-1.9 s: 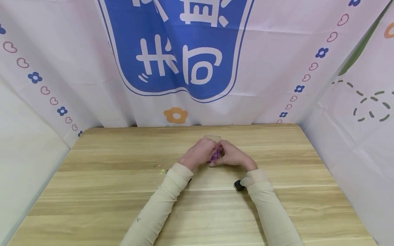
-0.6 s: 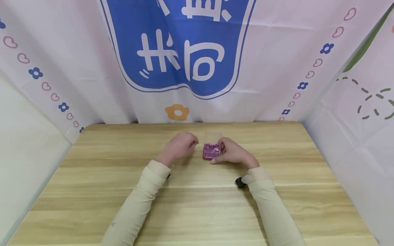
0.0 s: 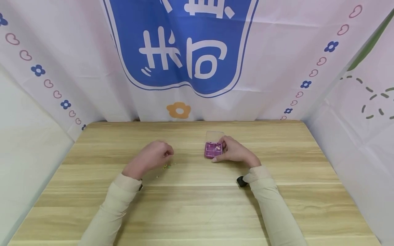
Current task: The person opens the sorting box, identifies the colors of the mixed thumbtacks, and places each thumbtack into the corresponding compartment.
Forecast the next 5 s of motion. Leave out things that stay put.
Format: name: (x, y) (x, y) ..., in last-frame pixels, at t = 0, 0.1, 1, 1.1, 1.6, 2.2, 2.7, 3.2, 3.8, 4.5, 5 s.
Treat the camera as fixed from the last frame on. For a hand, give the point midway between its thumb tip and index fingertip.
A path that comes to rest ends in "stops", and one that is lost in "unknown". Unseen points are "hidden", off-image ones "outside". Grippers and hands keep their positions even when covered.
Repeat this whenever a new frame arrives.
small pale thumbtack: (156, 178) (156, 178) (157, 178) (158, 178) (158, 178) (163, 166) (166, 156) (178, 152) (197, 149) hidden hidden
left hand: (164, 157) (158, 160) (146, 174) (147, 175) (147, 176) (151, 166) (160, 158) (170, 154) (188, 150) (206, 149) (210, 148)

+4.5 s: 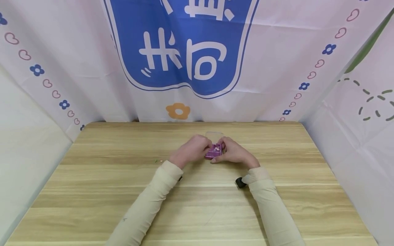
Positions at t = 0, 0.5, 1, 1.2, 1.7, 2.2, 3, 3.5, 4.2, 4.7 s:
left hand: (205, 150) (210, 149) (211, 149) (211, 149) (211, 149) (208, 151) (182, 150) (170, 163) (165, 164) (165, 164)

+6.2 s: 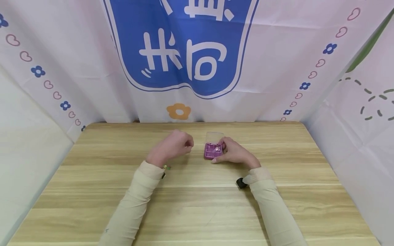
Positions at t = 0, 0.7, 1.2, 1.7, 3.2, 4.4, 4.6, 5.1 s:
left hand: (185, 148) (203, 150) (210, 151) (212, 152) (194, 146) unknown

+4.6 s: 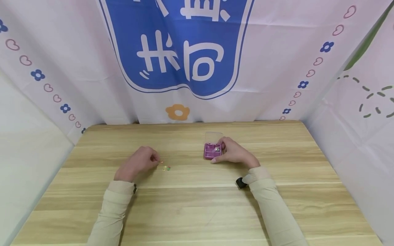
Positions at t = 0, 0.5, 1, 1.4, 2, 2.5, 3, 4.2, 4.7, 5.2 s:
small bronze thumbtack: (158, 163) (157, 162) (173, 150) (189, 147) hidden hidden hidden hidden hidden hidden
left hand: (154, 163) (153, 162) (166, 152) (182, 148) (207, 151) (212, 152) (212, 151) (185, 156) (162, 167) (163, 169)

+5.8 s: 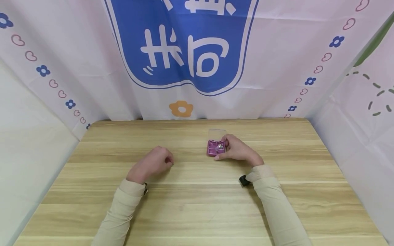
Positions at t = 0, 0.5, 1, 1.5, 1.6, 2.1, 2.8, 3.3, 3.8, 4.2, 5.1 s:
green thumbtack: (172, 163) (175, 151) (193, 144) hidden hidden hidden hidden hidden (220, 151) stops
left hand: (165, 164) (169, 152) (188, 146) (208, 148) (210, 149) (216, 151) (219, 151) (218, 151) (200, 147) (177, 150) (169, 163)

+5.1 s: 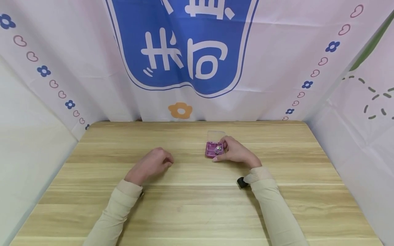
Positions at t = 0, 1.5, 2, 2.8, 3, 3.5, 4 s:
yellow thumbtack: (169, 164) hidden hidden (212, 147) stops
left hand: (167, 163) (205, 145) (207, 145) (206, 145) (200, 146) (170, 151) (158, 159)

